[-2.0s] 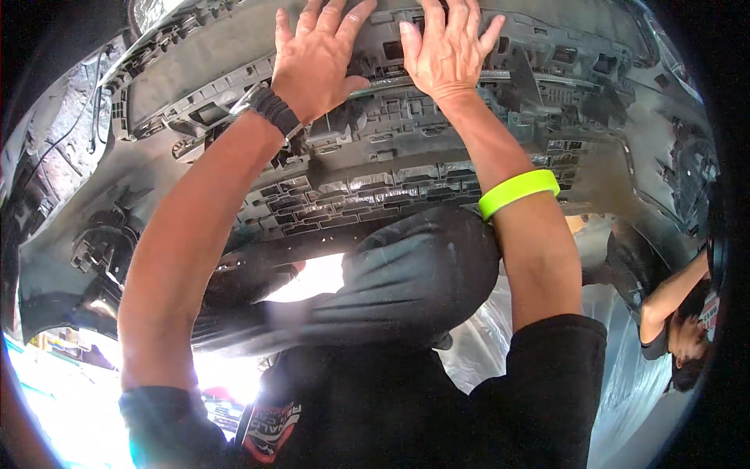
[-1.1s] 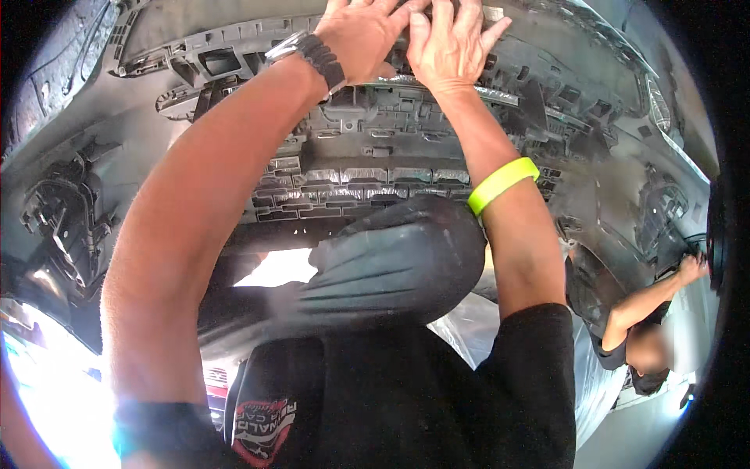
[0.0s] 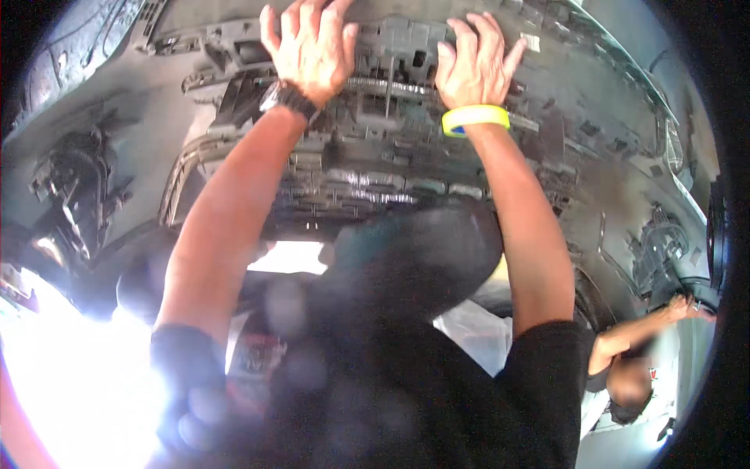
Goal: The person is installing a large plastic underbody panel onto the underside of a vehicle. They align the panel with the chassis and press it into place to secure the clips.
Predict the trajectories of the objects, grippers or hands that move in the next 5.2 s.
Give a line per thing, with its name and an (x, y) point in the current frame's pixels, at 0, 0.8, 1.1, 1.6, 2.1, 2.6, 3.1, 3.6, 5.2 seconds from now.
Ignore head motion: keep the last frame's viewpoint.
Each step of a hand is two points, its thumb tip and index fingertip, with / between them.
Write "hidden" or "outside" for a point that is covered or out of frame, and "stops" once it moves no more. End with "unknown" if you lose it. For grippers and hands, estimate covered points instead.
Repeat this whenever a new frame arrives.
left hand: (345, 25)/outside (284, 62)/outside (284, 62)/outside (284, 50)/outside (284, 72)/outside (281, 67)/outside (280, 61)/outside (277, 47)/(263, 4) (282, 53)/(266, 9)
right hand: (442, 40)/(454, 21) (456, 37)/(471, 13) (457, 36)/(475, 13) (456, 28)/(478, 20) (450, 31)/(472, 30) (450, 25)/(473, 25) (450, 23)/(475, 26) (450, 24)/(478, 29) (453, 33)/(480, 42)

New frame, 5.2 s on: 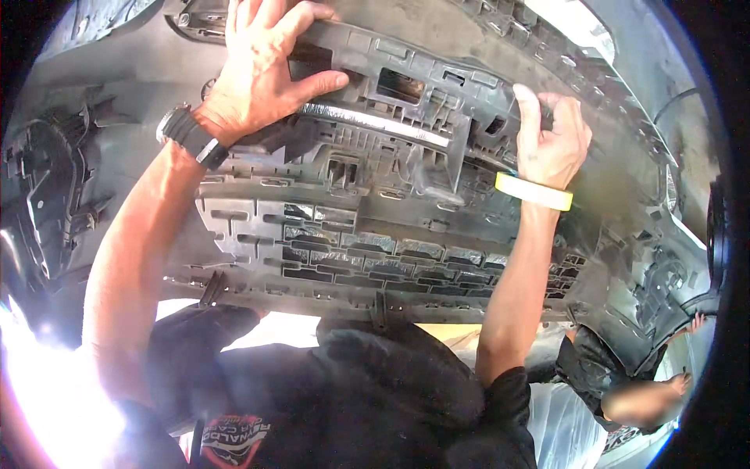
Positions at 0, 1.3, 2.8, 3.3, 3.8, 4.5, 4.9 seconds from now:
large gray plastic bumper panel with grille: (478, 209) (477, 200) (493, 215) (490, 204) (479, 214) (467, 209) (466, 206)
left hand: (333, 76)/(333, 15) (331, 78)/(331, 13) (317, 69)/(332, 5) (311, 64)/(330, 2) (331, 70)/outside (357, 80)/(403, 15) (346, 104)/(401, 14)
right hand: (515, 87)/(537, 100) (507, 80)/(531, 93) (587, 207)/(592, 212) (587, 188)/(591, 196) (581, 193)/(585, 199) (584, 195)/(592, 196) (583, 183)/(591, 186)

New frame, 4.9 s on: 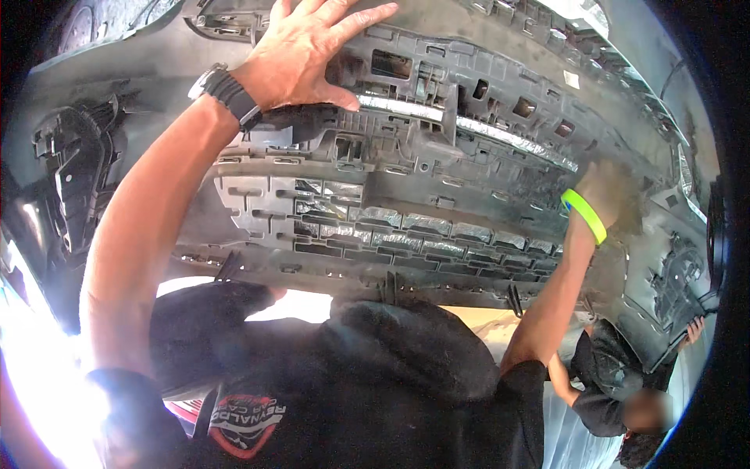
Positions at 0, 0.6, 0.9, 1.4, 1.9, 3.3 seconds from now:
large gray plastic bumper panel with grille: (471, 182) (471, 180) (473, 178) (473, 175) (456, 172) (460, 172)
left hand: (348, 88)/(388, 3) (346, 84)/(376, 11) (348, 81)/(373, 8) (351, 79)/outside (359, 82)/(380, 3) (298, 132)/(307, 122)
right hand: (591, 162)/(601, 165) (590, 162)/(600, 171) (593, 147)/(608, 150) (405, 89)/(424, 5) (395, 94)/(426, 10) (406, 100)/(439, 6)

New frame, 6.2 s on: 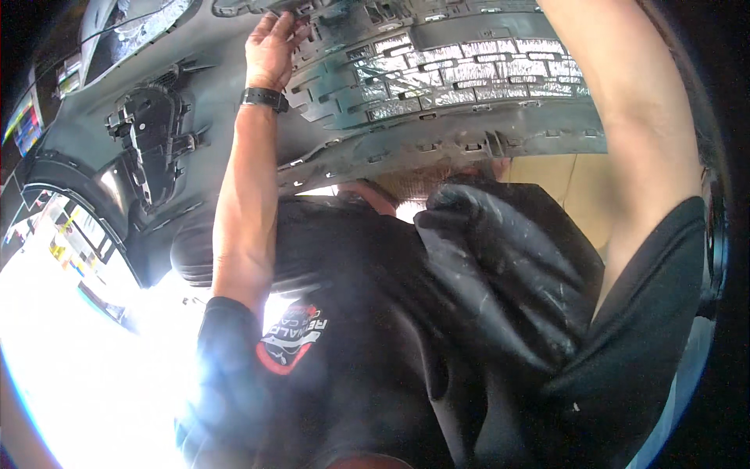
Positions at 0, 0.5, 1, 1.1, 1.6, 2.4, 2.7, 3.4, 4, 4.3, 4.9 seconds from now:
large gray plastic bumper panel with grille: (533, 9) (516, 5) (519, 1) (521, 2) (515, 2) (503, 1) (499, 4) outside (515, 12) (522, 16) (507, 3)
left hand: (283, 18)/(285, 17) (299, 24)/(301, 26) (283, 18)/(287, 16) (287, 20)/(291, 19) (314, 25)/(315, 30) (328, 31)/(319, 39) (334, 29)/(323, 42) (330, 37)/(322, 47) stops

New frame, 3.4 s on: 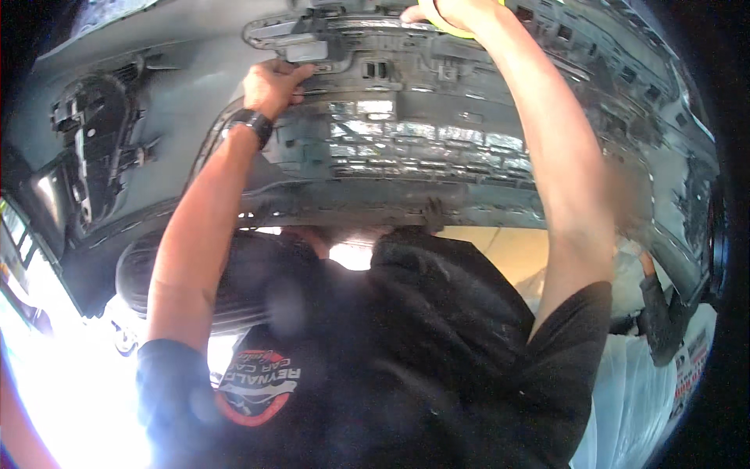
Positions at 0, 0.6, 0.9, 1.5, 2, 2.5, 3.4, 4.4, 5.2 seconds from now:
large gray plastic bumper panel with grille: (492, 96) (489, 96) (493, 99) (492, 98) (486, 91) (481, 86) (476, 82) (444, 80) (448, 70)
left hand: (311, 70)/(297, 77) (307, 68)/(293, 77) (309, 68)/(294, 77) (311, 67)/(295, 76) (312, 74)/(297, 84) (316, 77)/(303, 83) (306, 76)/(298, 79) (254, 38)/(251, 37) (254, 30)/(237, 31)
right hand: (418, 12)/outside (650, 137)/(613, 89) (615, 67)/(594, 51) (509, 10)/(528, 4) (388, 1)/outside (386, 30)/outside (400, 22)/outside (398, 33)/outside (402, 26)/outside

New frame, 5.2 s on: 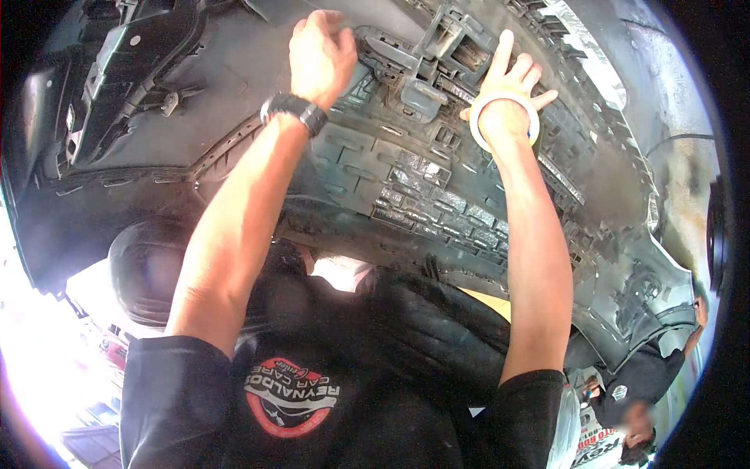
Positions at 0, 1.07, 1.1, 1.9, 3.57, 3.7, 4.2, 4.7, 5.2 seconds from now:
large gray plastic bumper panel with grille: (504, 170) (512, 194) (512, 192) (520, 188) (518, 176) (516, 177) (516, 174) stops
left hand: (360, 32)/(339, 20) (441, 70)/(404, 48) (442, 70)/(404, 48) (442, 73)/(392, 54) (421, 47)/(397, 51) (386, 36)/(389, 39) (354, 36)/(355, 32) (354, 40)/(339, 45) (355, 41)/(336, 46)
right hand: (477, 105)/(511, 37) (470, 100)/(505, 36) (468, 102)/(503, 34) (456, 32)/(461, 15) outside outside outside outside/(506, 0) outside

